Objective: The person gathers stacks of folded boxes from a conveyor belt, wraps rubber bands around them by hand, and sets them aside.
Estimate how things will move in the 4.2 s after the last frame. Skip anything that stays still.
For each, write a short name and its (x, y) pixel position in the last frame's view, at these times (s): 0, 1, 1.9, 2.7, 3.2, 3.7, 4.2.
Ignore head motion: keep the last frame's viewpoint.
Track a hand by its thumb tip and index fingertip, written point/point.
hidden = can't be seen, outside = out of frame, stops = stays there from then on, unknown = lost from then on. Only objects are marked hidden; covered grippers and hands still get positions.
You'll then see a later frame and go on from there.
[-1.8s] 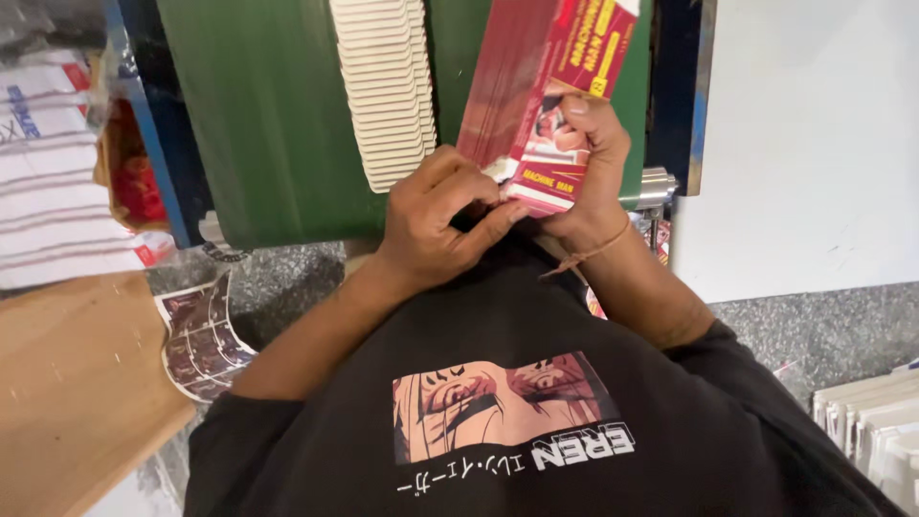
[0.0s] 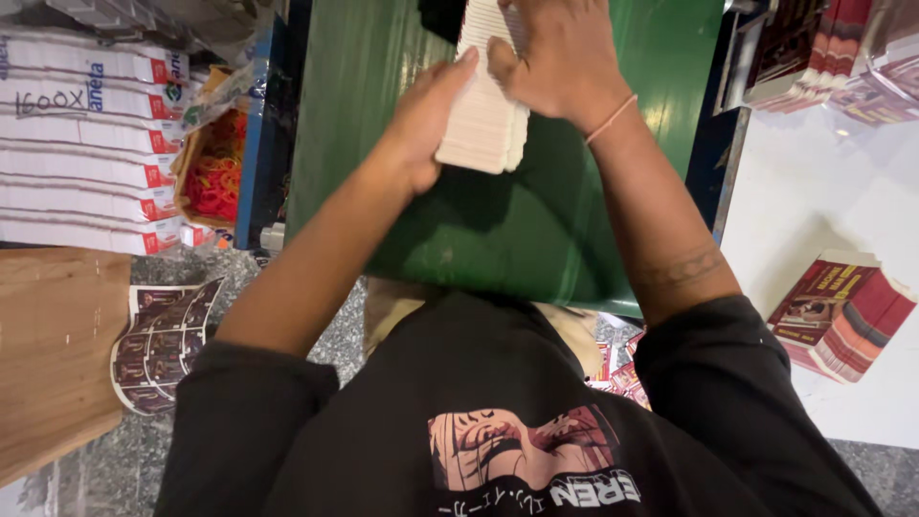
stack of red folded boxes: (485, 98) (673, 11) (720, 4) (628, 240) (625, 312) (622, 312) (644, 281)
left hand: (471, 64)/(472, 64) (649, 34)/outside outside (574, 249)/(627, 160) (540, 235)/(551, 237) (529, 258)/(544, 238) (561, 218)/(562, 199)

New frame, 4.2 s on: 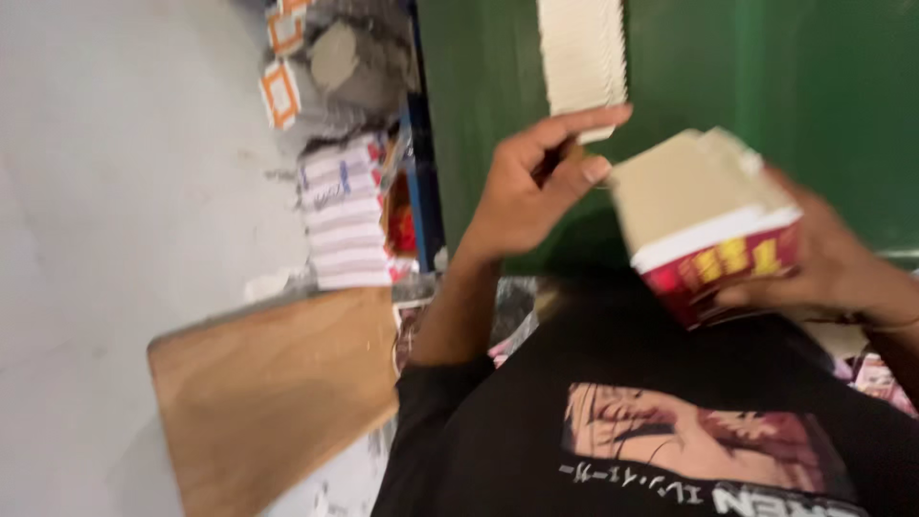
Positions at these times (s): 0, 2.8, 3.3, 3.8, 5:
stack of red folded boxes: (704, 223) outside outside outside hidden
stack of red folded boxes: (582, 60) (582, 60) (475, 86) (499, 42) (604, 11)
left hand: (584, 171)/(586, 149) (468, 199)/(443, 159) (487, 110)/(453, 89) (494, 6)/outside outside
right hand: (717, 292)/(704, 173) (621, 193)/(597, 147) (486, 16)/outside outside outside

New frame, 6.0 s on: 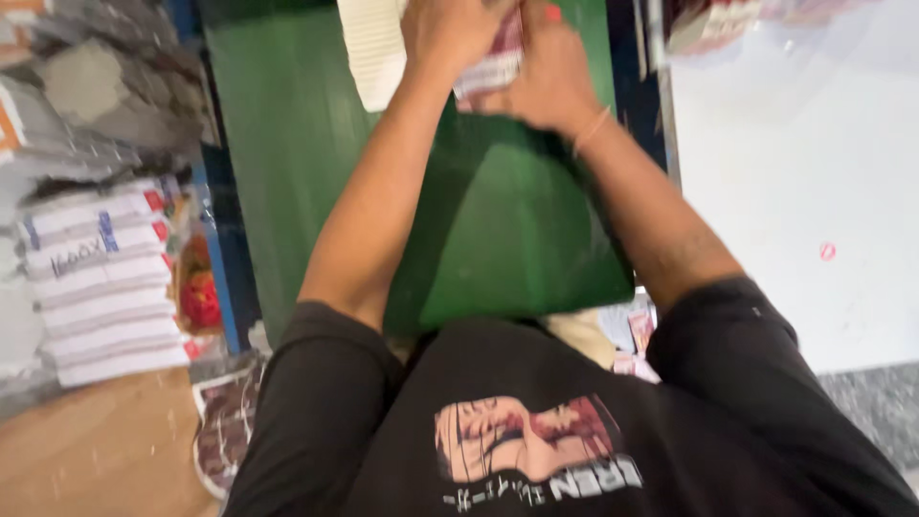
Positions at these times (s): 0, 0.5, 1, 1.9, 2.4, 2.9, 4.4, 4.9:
stack of red folded boxes: (492, 60) (514, 45) (550, 221) (522, 213) (560, 158) (820, 122) hidden hidden
left hand: outside outside (481, 218)/(492, 225) (485, 253)/(488, 231) (525, 281)/(515, 237) (438, 239)/(437, 220) (394, 61)/(333, 28) (399, 69)/(337, 39)
right hand: (467, 104)/(511, 12) (494, 33)/(534, 4) (588, 249)/(522, 193) (538, 255)/(522, 192) (588, 168)/(565, 153) (847, 133)/(847, 129) (420, 86)/(428, 23) (424, 95)/(430, 45)

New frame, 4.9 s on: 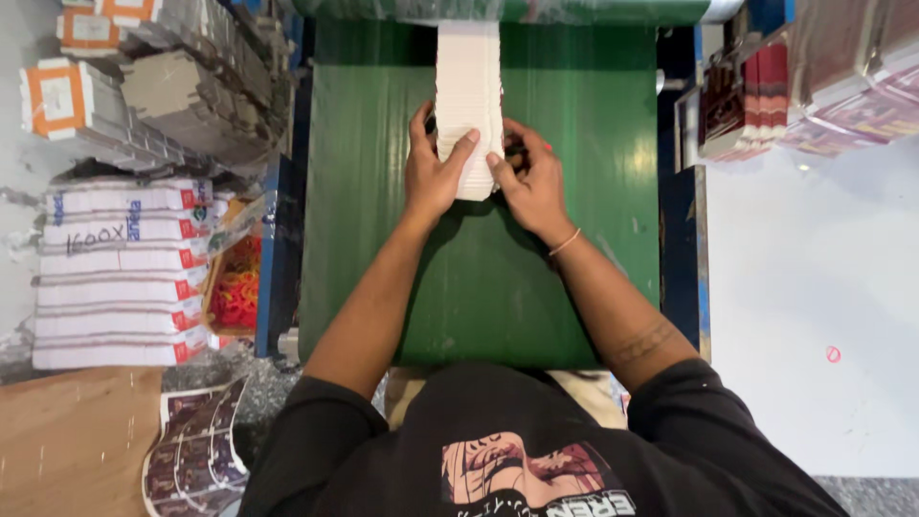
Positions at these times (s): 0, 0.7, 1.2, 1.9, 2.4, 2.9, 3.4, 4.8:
stack of red folded boxes: (468, 112) (467, 116) (474, 122) (471, 122) (466, 111) (464, 184) (578, 59) (585, 74)
left hand: (474, 136)/(426, 103) (472, 148)/(431, 113) (473, 155)/(431, 119) (472, 166)/(432, 127) (453, 109)/(431, 103) (460, 195)/(436, 141) (536, 126)/(568, 19) (585, 101)/(580, 50)
right hand: (491, 160)/(504, 124) (493, 166)/(505, 130) (494, 176)/(506, 138) (492, 188)/(505, 151) (471, 88)/(473, 32) (475, 185)/(486, 129) (587, 70)/(593, 48) (569, 106)/(614, 67)

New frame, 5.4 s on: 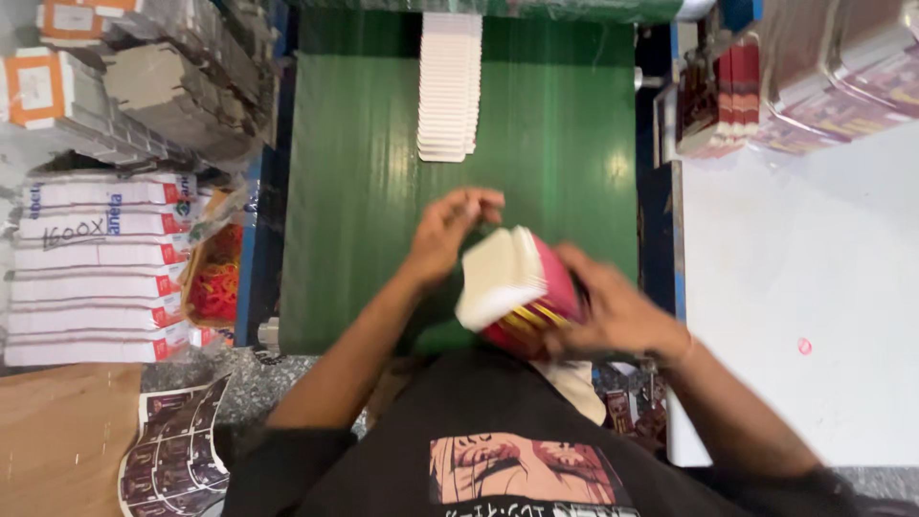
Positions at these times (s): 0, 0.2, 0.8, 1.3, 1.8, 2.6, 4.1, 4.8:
stack of red folded boxes: (520, 292) (540, 328) (562, 304) (532, 262) (592, 227) (793, 267) (754, 270) (754, 270)
stack of red folded boxes: (449, 86) (449, 86) (449, 86) (449, 86) (449, 86) (449, 86) (526, 107) (541, 199)
left hand: (484, 200)/(502, 196) (516, 296)/(531, 282) (440, 241)/(456, 244) (498, 268)/(528, 255) (542, 322)/(541, 293) (445, 205)/(392, 152) (532, 169)/(501, 77) (512, 227)/(475, 143)
right hand: (551, 344)/(537, 263) (587, 375)/(527, 318) (603, 355)/(555, 281) (516, 319)/(533, 245) (596, 247)/(582, 232) (772, 265)/(804, 270) (496, 171)/(549, 93) (541, 229)/(548, 233)

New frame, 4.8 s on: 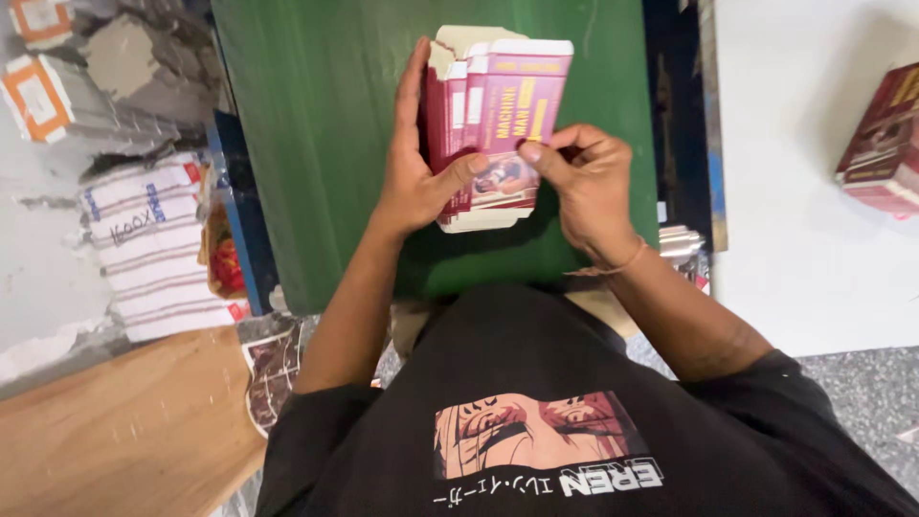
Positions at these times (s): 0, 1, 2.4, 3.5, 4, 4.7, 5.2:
stack of red folded boxes: (491, 129) (493, 163) (442, 152) (503, 1) (506, 12) (532, 11) (525, 14)
stack of red folded boxes: (377, 39) (377, 39) (377, 39) (377, 39) (367, 42) (311, 123) (380, 58)
left hand: (486, 158)/(419, 57) (491, 152)/(441, 83) (450, 164)/(380, 89) (470, 55)/(432, 15) (399, 68)/(327, 58) (302, 156)/(305, 148) (480, 56)/(461, 27)
right hand: (529, 148)/(540, 151) (531, 149)/(546, 151) (597, 138)/(581, 126) (485, 46)/outside (485, 28)/outside (514, 36)/outside outside

